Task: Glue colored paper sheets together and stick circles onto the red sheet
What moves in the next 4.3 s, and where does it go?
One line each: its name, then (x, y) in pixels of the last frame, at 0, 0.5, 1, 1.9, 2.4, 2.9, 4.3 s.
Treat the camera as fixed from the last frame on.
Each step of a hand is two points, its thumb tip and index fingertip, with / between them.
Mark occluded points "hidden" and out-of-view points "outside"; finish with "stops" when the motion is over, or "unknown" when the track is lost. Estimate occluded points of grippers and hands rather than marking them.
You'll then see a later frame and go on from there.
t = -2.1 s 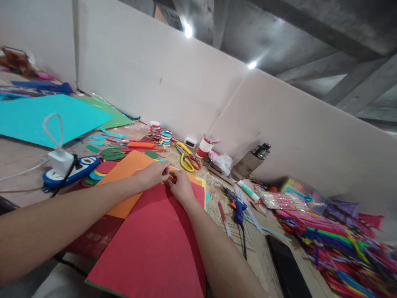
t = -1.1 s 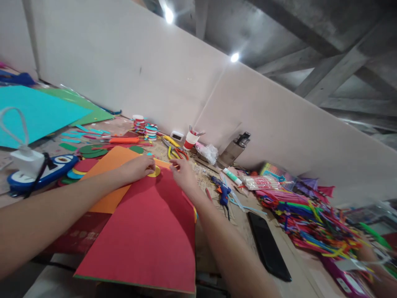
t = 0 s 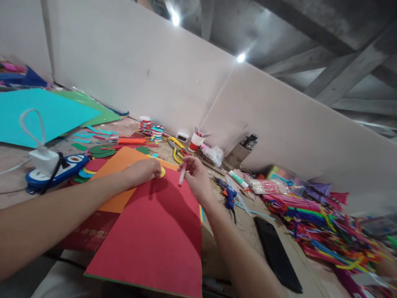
red and white pen: (182, 174) (179, 176) hidden hidden (208, 197) stops
left hand: (157, 173)/(156, 179) (160, 175)/(162, 171) (162, 174)/(159, 177) (164, 177)/(160, 177) (165, 177)/(160, 177) (162, 172)/(160, 176) (157, 171)/(159, 163)
right hand: (181, 170)/(183, 160) (170, 171)/(171, 169) (206, 190)/(202, 182) (203, 194)/(197, 195) (211, 188)/(203, 185) (262, 185)/(259, 182) (196, 185)/(198, 180)

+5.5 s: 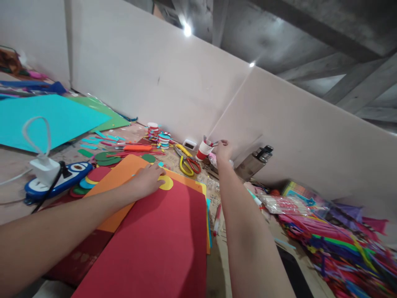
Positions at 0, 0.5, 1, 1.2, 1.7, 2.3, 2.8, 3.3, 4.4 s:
light blue pen: (214, 144) (214, 172) (194, 170) (200, 173) (185, 182) (186, 180) (187, 182) (186, 181) (193, 181)
left hand: (162, 180)/(164, 174) (164, 185)/(164, 189) (159, 191)/(161, 195) (159, 193)/(161, 197) (159, 170)/(159, 175) (164, 191)/(165, 197) (159, 196)/(160, 199) (165, 201)/(163, 199) (170, 211)/(170, 192)
right hand: (221, 141)/(220, 141) (226, 149)/(225, 148) (186, 171)/(188, 171) (184, 168)/(179, 172) (177, 174)/(171, 174) (182, 172)/(174, 173) (177, 175)/(173, 174) (174, 176)/(171, 177) (182, 173)/(177, 174)

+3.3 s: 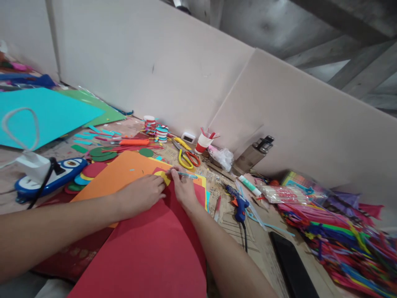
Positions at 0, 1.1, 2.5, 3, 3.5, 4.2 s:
light blue pen: (185, 175) (192, 174) (189, 173) (188, 168) (182, 165) (181, 166)
left hand: (164, 194)/(162, 193) (170, 204)/(169, 185) unknown
right hand: (173, 169)/(169, 171) (180, 167)/(176, 168) (177, 168)/(174, 168) (174, 166)/(174, 168) (170, 167)/(169, 170) (170, 167)/(168, 169)

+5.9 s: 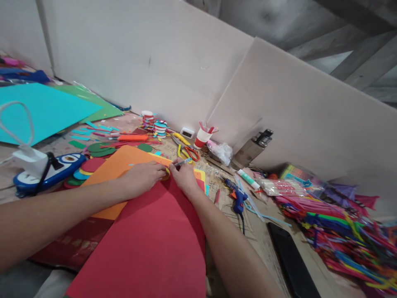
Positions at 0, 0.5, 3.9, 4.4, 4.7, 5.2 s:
yellow paper circle: (166, 174) (165, 175) (157, 172) (160, 173) (162, 174) (157, 174)
light blue pen: (181, 162) (183, 165) (174, 171) (181, 170) (184, 167) (179, 170)
left hand: (160, 178)/(166, 179) (160, 177)/(166, 179) (154, 173)/(154, 181) unknown
right hand: (171, 165)/(171, 167) (173, 167)/(172, 170) (160, 176)/(159, 178) (167, 175)/(166, 179) (170, 174)/(170, 177) (162, 172)/(162, 175)

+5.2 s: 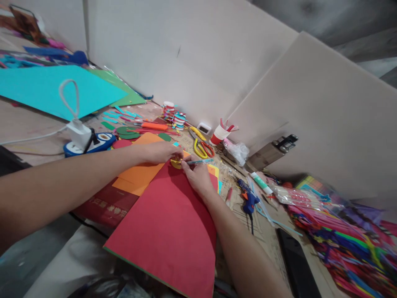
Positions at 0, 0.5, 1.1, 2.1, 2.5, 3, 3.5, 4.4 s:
light blue pen: (198, 162) (187, 159) (187, 159) (205, 166) (202, 165) (199, 154) (192, 150) (197, 148)
left hand: (174, 157)/(180, 161) (172, 159)/(175, 164) (170, 158)/(174, 162) (170, 164)/(177, 171) (175, 172)/(179, 171) (186, 187)/(179, 170) stops
right hand: (182, 162)/(182, 165) (175, 160)/(174, 162) (175, 160)/(173, 162) (190, 160)/(188, 160) (189, 161)/(186, 161) (185, 154)/(184, 155) (179, 152)/(178, 154) (184, 151)/(183, 154)

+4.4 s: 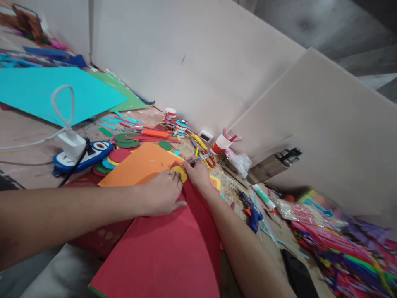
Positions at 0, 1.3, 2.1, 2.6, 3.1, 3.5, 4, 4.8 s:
light blue pen: (198, 159) (195, 160) (188, 159) (203, 162) (206, 176) (204, 176) (194, 175) (190, 170)
left hand: (188, 203)/(180, 182) (189, 206)/(180, 182) (188, 207)/(182, 180) (188, 206)/(179, 184) (177, 168)/(180, 170) (186, 164)/(180, 173) unknown
right hand: (185, 162)/(184, 164) (182, 161)/(181, 164) (176, 164)/(174, 168) (186, 161)/(186, 164) (191, 171)/(189, 172) (190, 172)/(187, 172) (179, 171)/(176, 173) (176, 170)/(173, 172)

